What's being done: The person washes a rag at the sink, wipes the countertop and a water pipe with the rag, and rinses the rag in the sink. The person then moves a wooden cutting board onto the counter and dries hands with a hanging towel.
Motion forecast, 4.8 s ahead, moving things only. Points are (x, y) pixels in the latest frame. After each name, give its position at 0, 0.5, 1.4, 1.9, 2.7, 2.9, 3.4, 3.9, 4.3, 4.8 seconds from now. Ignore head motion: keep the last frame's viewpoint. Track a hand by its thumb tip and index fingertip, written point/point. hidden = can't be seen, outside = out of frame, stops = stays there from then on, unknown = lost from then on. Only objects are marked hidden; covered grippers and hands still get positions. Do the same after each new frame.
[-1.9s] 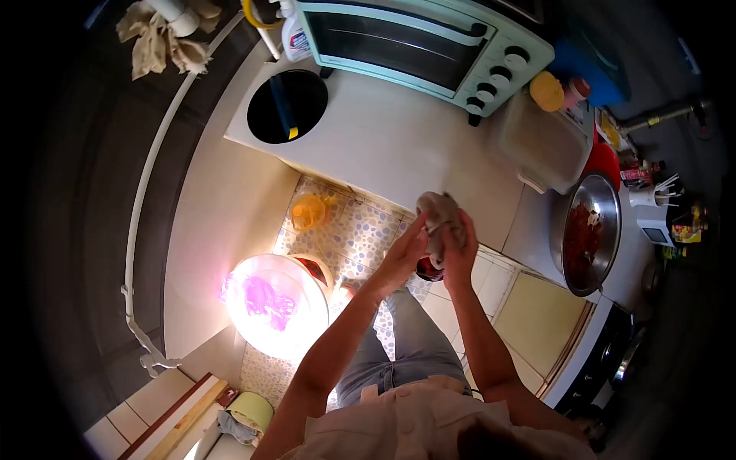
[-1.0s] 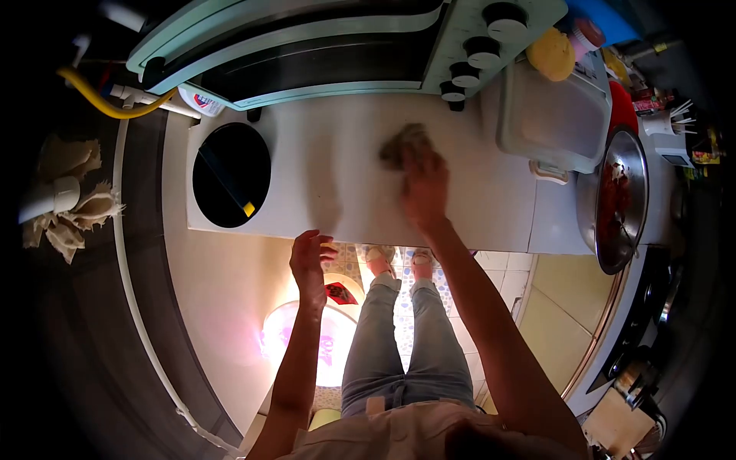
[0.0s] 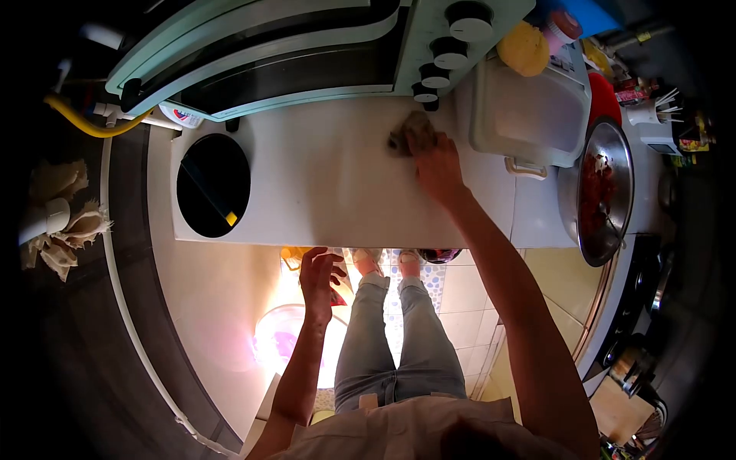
gray cloth rag: (412, 132) (395, 118) (400, 157) (377, 132) (417, 133) (430, 159) (439, 176) (445, 186) (445, 186) (440, 145)
left hand: (331, 257)/(328, 248) (342, 266)/(337, 256) (331, 271)/(327, 260) (357, 228)/(361, 229) (381, 142)/(381, 156) (392, 128)/(393, 136) (395, 129)/(395, 136) (419, 144)/(414, 154) (419, 145)/(416, 154) (405, 137)/(405, 145)
right hand: (426, 158)/(411, 129) (419, 141)/(398, 115) (414, 169)/(395, 153) (400, 151)/(374, 131) (427, 156)/(414, 135) (434, 184)/(428, 158) (446, 205)/(437, 174) (451, 217)/(445, 188) (452, 216)/(445, 185) (441, 174)/(437, 143)

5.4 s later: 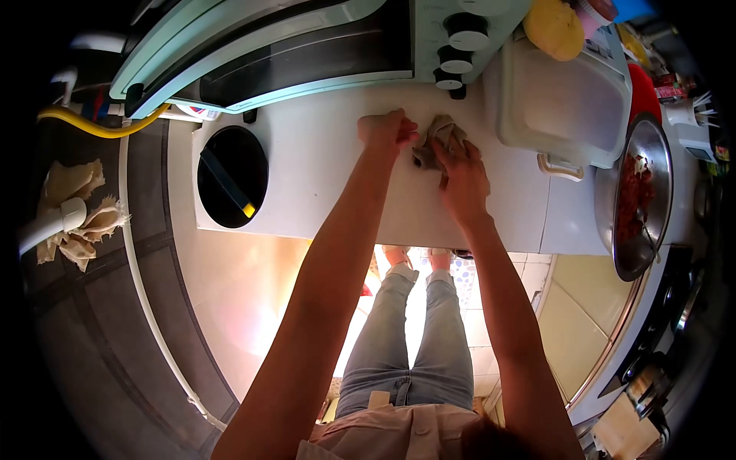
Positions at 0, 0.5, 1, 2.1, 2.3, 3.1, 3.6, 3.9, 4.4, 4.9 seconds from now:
gray cloth rag: (439, 140) (340, 112) (421, 104) (309, 221) (299, 257) (268, 260) (266, 229) (383, 226) (433, 185) (549, 200)
round black bowl: (232, 176) (232, 176) (232, 176) (234, 177) (225, 181) (206, 187) (221, 175) stops
left hand: (404, 112)/(403, 118) (327, 200)/(339, 203) (289, 254)/(297, 257) (237, 216)/(248, 212) (227, 223)/(232, 214) (208, 232)/(212, 224) (222, 216)/(229, 208) (223, 211)/(235, 213) (237, 250)/(245, 249) (289, 257)/(291, 256)
right hand: (448, 174)/(437, 143) (352, 127)/(338, 99) (416, 125)/(412, 96) (330, 246)/(317, 226) (319, 268)/(302, 251) (282, 270)/(261, 267) (277, 241)/(270, 234) (404, 247)/(397, 236) (437, 223)/(432, 200) (543, 221)/(551, 199)

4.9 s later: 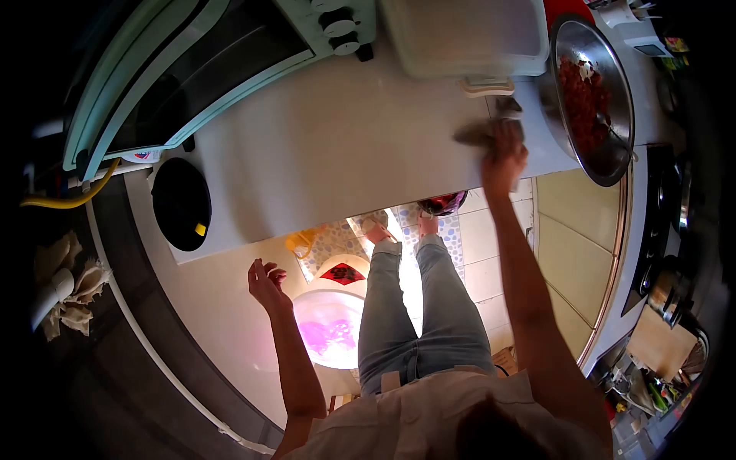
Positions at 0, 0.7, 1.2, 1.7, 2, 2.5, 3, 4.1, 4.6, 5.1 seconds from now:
gray cloth rag: (492, 125) (450, 99) (286, 299) (526, 337) (553, 403) (534, 436) (565, 429) hidden (601, 375) (602, 370)
chrome faucet handle: hidden hidden hidden hidden hidden hidden (617, 411) (618, 387) stops
left hand: (257, 261)/(261, 260) (291, 291)/(299, 287) (267, 321)/(275, 317) (369, 297)/(370, 291) (503, 350)/(501, 341) (547, 390)/(546, 386) (593, 400)/(592, 397) (613, 394)/(615, 385) (605, 368)/(601, 368) (604, 365)/(604, 362)
right hand: (493, 149)/(493, 124) (451, 126)/(457, 100) (297, 298)/(280, 296) (549, 340)/(538, 319) (561, 410)/(561, 399) (536, 442)/(537, 435) (565, 433)/(565, 428) (595, 384)/(594, 379) (603, 379)/(603, 378) (598, 377)/(601, 375)

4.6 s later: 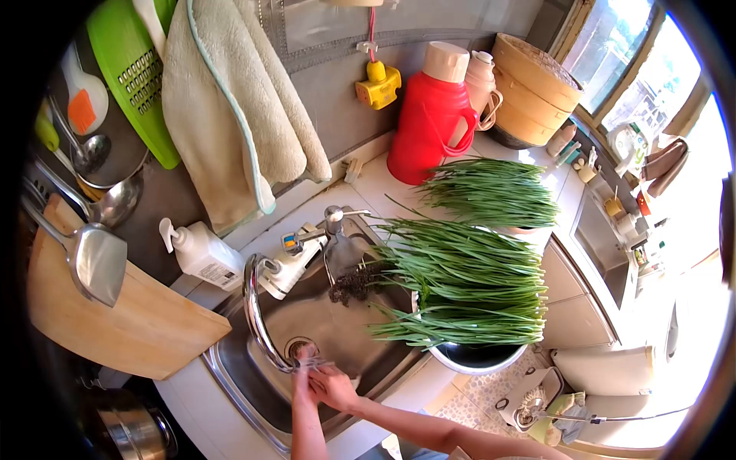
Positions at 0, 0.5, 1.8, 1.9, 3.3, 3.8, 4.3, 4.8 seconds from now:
gray cloth rag: (315, 368) (308, 357) (306, 384) (308, 384) (306, 375) (302, 368) (306, 361) (309, 364)
left hand: (299, 350)/(310, 345) (296, 358)/(293, 353) (292, 396)/(286, 390) (290, 395)/(287, 390) (296, 374)/(296, 372) (301, 377)/(304, 377) (315, 359)/(324, 350) (306, 361)/(324, 348)
right hand: (312, 381)/(311, 375) (325, 361)/(319, 345) (323, 362)/(336, 355) (325, 355)/(336, 351) (319, 339)/(315, 349) (311, 365)/(310, 366) (302, 341)/(306, 340) (309, 344)/(309, 336)

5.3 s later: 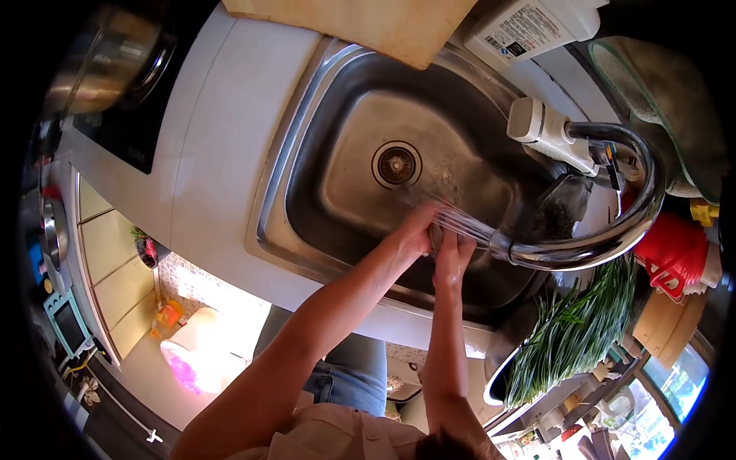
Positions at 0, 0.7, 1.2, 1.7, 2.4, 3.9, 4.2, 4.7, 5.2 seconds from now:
gray cloth rag: (432, 224) (440, 225) (420, 201) (426, 207) (429, 219) hidden (477, 265) (472, 256) (440, 239)
left hand: (444, 194)/(448, 205) (433, 182)/(440, 193) (435, 194)/(439, 198) (419, 244)/(415, 233) (427, 202)/(446, 218) (498, 276)/(491, 270) (487, 251)/(500, 275) (464, 282)/(459, 284) (427, 258)/(428, 251)
right hand: (450, 218)/(445, 212) (461, 240)/(465, 237) (457, 210)/(432, 194) (433, 176)/(427, 185) (603, 172)/(614, 173) (525, 242)/(516, 227) (515, 248)/(501, 222) (499, 217)/(489, 229) (455, 210)/(447, 220)

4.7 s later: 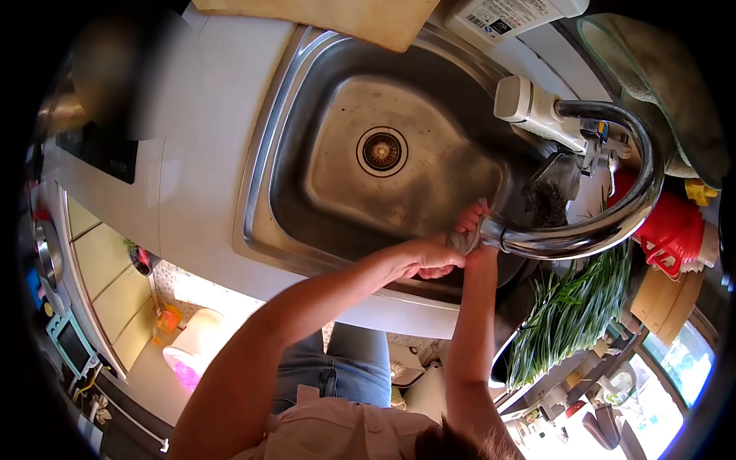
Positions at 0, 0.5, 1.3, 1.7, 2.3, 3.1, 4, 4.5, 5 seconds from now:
gray cloth rag: (465, 239) (431, 224) (394, 244) (336, 292) (231, 232) (237, 101) (107, 226) stops
left hand: (457, 267)/(453, 270) (419, 244)/(419, 237) (371, 262)/(370, 256) (280, 253)/(339, 224) (142, 228)/(137, 181) (287, 137)/(286, 89) unknown
right hand: (490, 199)/(481, 211) (445, 193)/(437, 204) (410, 263)/(408, 230) (428, 273)/(448, 237) (351, 224)/(347, 220) (328, 228)/(326, 211) unknown

